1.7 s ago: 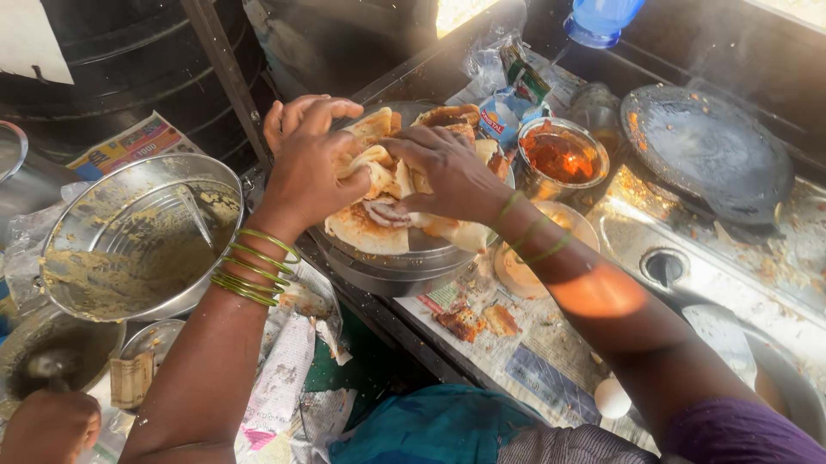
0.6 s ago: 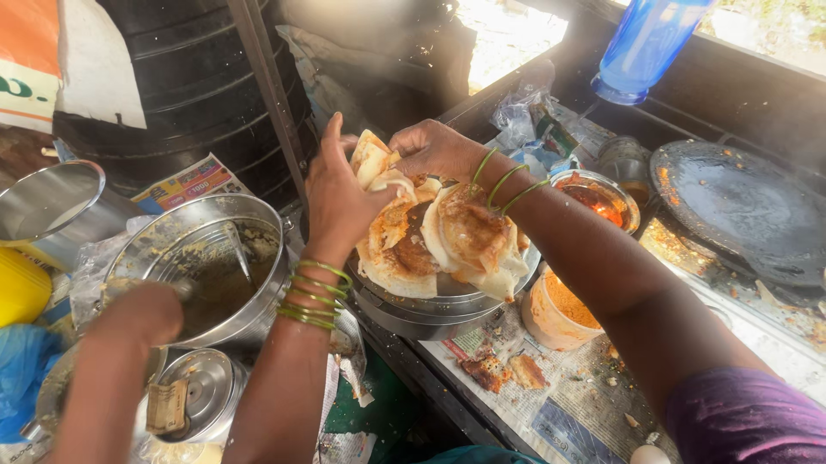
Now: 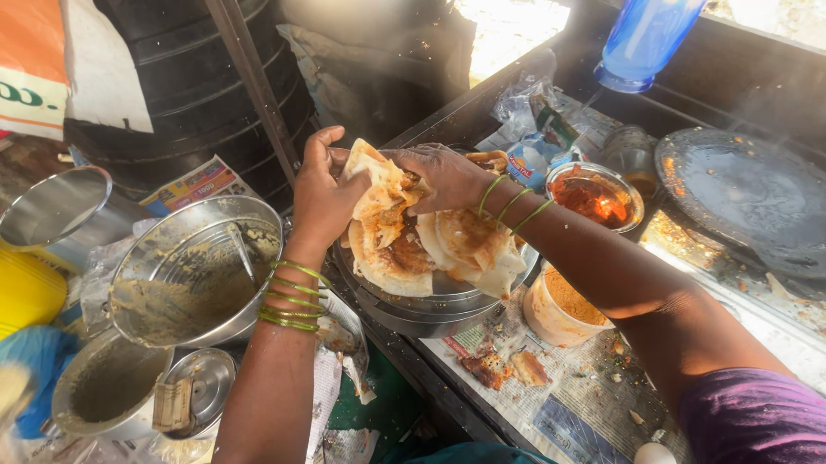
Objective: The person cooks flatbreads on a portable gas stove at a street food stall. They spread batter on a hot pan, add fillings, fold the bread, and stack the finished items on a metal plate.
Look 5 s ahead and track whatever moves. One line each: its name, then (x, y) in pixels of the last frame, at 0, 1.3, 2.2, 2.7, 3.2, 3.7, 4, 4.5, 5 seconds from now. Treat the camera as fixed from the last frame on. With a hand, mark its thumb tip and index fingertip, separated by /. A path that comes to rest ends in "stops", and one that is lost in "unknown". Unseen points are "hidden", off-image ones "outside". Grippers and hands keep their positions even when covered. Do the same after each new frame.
pale folded dosa: (378, 183) (374, 220) (409, 100) (444, 111) (617, 339) outside outside (520, 350) (370, 318)
browned folded dosa: hidden hidden (376, 99) (396, 123) (546, 317) (575, 408) (563, 420) (408, 294) (344, 301)
left hand: (367, 174)/(340, 131) (341, 256)/(327, 223) (363, 160)/(358, 154) (346, 132)/(419, 108) (523, 306)/(563, 283) (560, 355)/(620, 369) (542, 373)/(595, 377) (369, 248)/(461, 242) (380, 289)/(407, 251)
right hand: (410, 216)/(377, 150) (391, 208)/(376, 190) (420, 72)/(416, 59) (472, 45)/(449, 45) (675, 290)/(638, 270) (784, 378)/(685, 365) (731, 428)/(665, 414) (606, 260)/(546, 252) (478, 248)/(454, 230)

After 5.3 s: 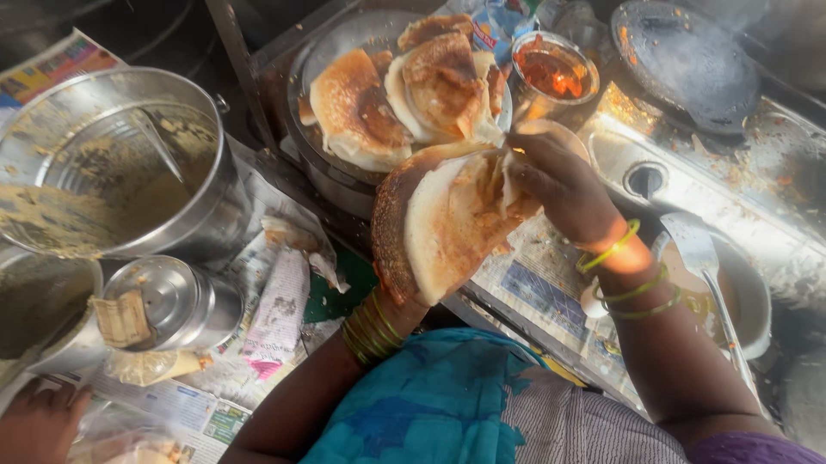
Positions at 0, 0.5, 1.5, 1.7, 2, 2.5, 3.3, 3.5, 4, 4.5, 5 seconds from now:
pale folded dosa: (465, 217) (488, 247) (337, 86) (337, 86) (337, 86) hidden hidden hidden hidden hidden hidden
browned folded dosa: (395, 226) (409, 241) (426, 245) (448, 229) (431, 126) (336, 80) stops
golden folded dosa with dark patch: hidden hidden hidden hidden (412, 274) (425, 281) (497, 270) (519, 247) (420, 75) (421, 86) (421, 86)
left hand: (482, 231)/(476, 168) (491, 268)/(478, 204) (368, 235)/(432, 224) (390, 233)/(458, 219) (331, 250)/(416, 222) (349, 296)/(399, 239) (446, 270)/(449, 208) (378, 225)/(397, 199) (186, 148)/(274, 157) (448, 127)/(463, 120) (611, 71)/(587, 47)
right hand: (511, 173)/(503, 137) (495, 257)/(478, 226) (432, 350)/(401, 290) (452, 293)/(437, 252) (473, 79)/(468, 103) (535, 190)/(498, 183) (540, 240)/(499, 233) (554, 214)/(514, 204) (426, 13)/(403, 43) (649, 182)/(634, 192) (677, 268)/(668, 262)

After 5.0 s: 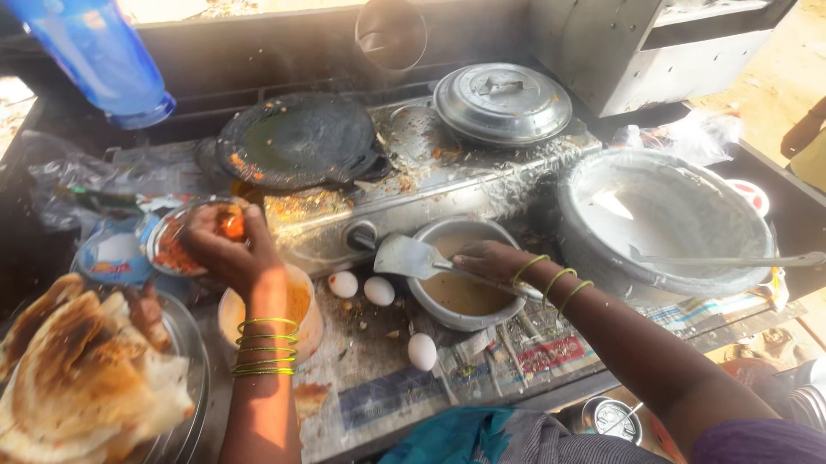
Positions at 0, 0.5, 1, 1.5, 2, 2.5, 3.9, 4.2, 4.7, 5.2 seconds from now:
green wiping rag: hidden hidden (477, 221) (446, 169) (275, 81) (283, 135) (306, 185) (338, 205) (392, 239) (453, 278)
left hand: (252, 208)/(212, 209) (249, 212)/(217, 185) (271, 221)/(212, 189) (280, 231)/(185, 212) (287, 224)/(186, 202) (283, 225)/(195, 203) (286, 221)/(200, 199) (284, 223)/(196, 202) (295, 216)/(209, 192) (344, 216)/(295, 182)
right hand: (456, 266)/(450, 263) (461, 295)/(460, 288) (468, 222)/(463, 219) (443, 187)/(442, 163) (283, 82)/(283, 83) (291, 129)/(288, 132) (328, 170)/(318, 171) (358, 157)/(361, 157) (336, 152)/(336, 148) (556, 223)/(547, 218)

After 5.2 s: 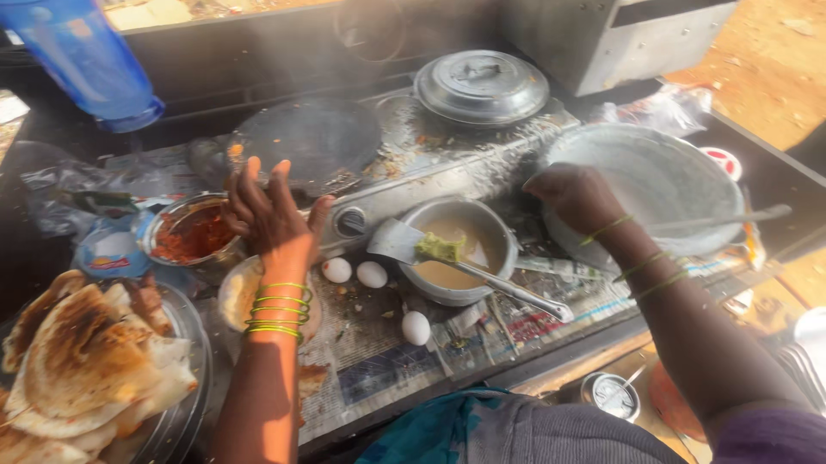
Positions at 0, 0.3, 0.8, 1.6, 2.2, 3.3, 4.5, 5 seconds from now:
green wiping rag: (440, 247) (440, 247) (440, 247) (440, 247) (440, 247) (440, 247) (458, 267) (451, 260)
long metal ladle: (703, 223) (685, 216) (648, 193) (508, 57) (341, 136) (309, 148) (685, 241) (694, 234)
left hand: (332, 197)/(283, 167) (359, 187)/(342, 174) unknown
right hand: (538, 197)/(529, 194) (646, 218)/(652, 212) (639, 204)/(639, 207) (584, 71)/(570, 58) (376, 148)/(371, 137) (355, 157)/(347, 141) (692, 229)/(692, 207) (504, 289)/(483, 262)

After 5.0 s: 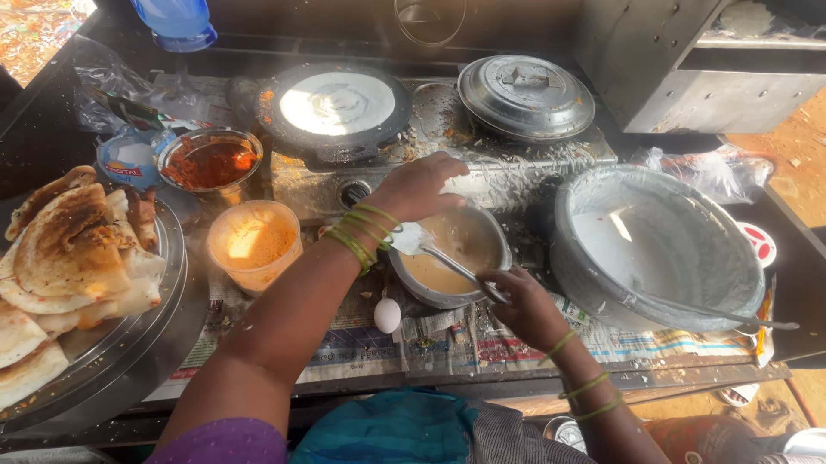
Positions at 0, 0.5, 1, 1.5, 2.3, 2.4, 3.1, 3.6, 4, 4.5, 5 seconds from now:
metal spatula: (449, 262) (466, 28) (431, 3) outside (351, 107) (312, 116) (280, 181) (291, 159) (397, 59) (536, 150) (577, 117)
left hand: (456, 202)/(456, 172) (247, 150)/(235, 141) (281, 153)/(266, 168) (280, 153)/(246, 133) (244, 184)/(208, 163) (238, 196)/(197, 176) (252, 202)/(201, 185) (268, 210)/(210, 179) (277, 200)/(224, 172) (353, 167)/(360, 132) (336, 171)/(334, 134)
right hand: (491, 307)/(479, 274) (505, 19)/(497, 23) (467, 49)/(468, 50) outside (431, 136)/(414, 110) (386, 135)/(373, 110) (343, 205)/(335, 188) (354, 197)/(348, 176) (463, 107)/(454, 97) (591, 218)/(586, 190) (622, 181)/(628, 153)

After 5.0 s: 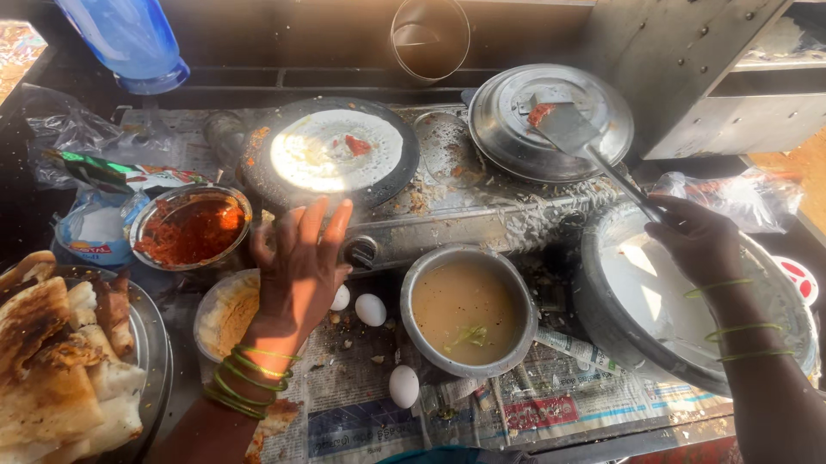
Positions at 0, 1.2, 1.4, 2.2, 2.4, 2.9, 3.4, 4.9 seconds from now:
metal spatula: (596, 157) (582, 167) (572, 174) (647, 137) (580, 120) (601, 154) (581, 175) (515, 316)
left hand: (340, 254)/(335, 216) (450, 315)/(432, 290) (515, 269)/(497, 224) (527, 181)/(491, 119) (530, 184)/(495, 121) (528, 188)/(493, 126) (525, 184)/(492, 123) (414, 234)/(389, 183)
right hand: (650, 226)/(655, 196) (602, 208)/(598, 178) (606, 213)/(594, 185) (708, 155)/(684, 130) (645, 142)/(628, 124) (625, 207)/(619, 177) (634, 247)/(614, 205) (567, 394)/(572, 361)

